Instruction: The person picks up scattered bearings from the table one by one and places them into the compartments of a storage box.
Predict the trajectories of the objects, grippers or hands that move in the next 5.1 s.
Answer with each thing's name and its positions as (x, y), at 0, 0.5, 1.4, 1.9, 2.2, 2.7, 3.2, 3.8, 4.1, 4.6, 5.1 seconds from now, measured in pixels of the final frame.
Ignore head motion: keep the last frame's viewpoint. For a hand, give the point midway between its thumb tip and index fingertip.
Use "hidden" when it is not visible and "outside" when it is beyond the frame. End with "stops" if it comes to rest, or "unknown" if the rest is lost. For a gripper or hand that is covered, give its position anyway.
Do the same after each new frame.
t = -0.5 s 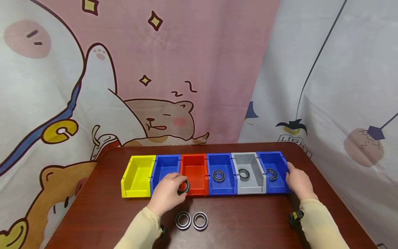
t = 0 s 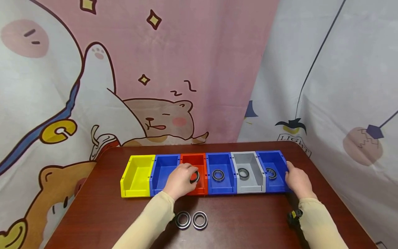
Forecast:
left hand: (199, 177) (201, 176) (199, 179) (201, 176) (201, 171) (199, 169) (197, 178) (195, 199) (194, 212) (190, 224) (186, 225)

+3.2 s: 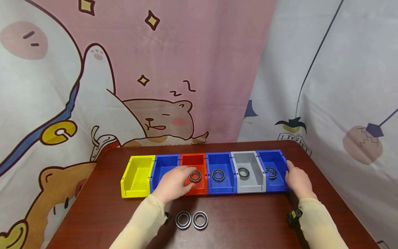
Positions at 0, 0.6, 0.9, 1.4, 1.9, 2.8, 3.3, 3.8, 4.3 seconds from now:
steel ball bearing: (183, 220) (183, 220) (183, 220) (184, 220) (184, 220) (169, 196) (165, 181) (165, 172) (168, 172)
left hand: (197, 178) (195, 199) (194, 212) (190, 224) (187, 225) (175, 199) (171, 183) (170, 173) (171, 177)

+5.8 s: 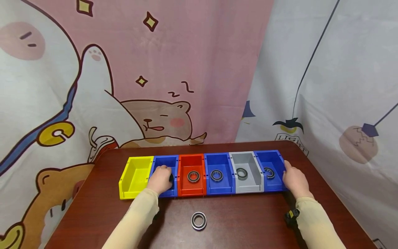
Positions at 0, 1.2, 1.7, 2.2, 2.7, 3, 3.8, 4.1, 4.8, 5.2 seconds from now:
steel ball bearing: (198, 221) (198, 221) (198, 221) (198, 221) (199, 221) (199, 221) (190, 211) (174, 200) (146, 183) (137, 176)
left hand: (173, 179) (179, 185) (193, 204) (202, 218) (203, 224) (203, 225) (193, 214) (179, 203) (150, 184) (139, 177)

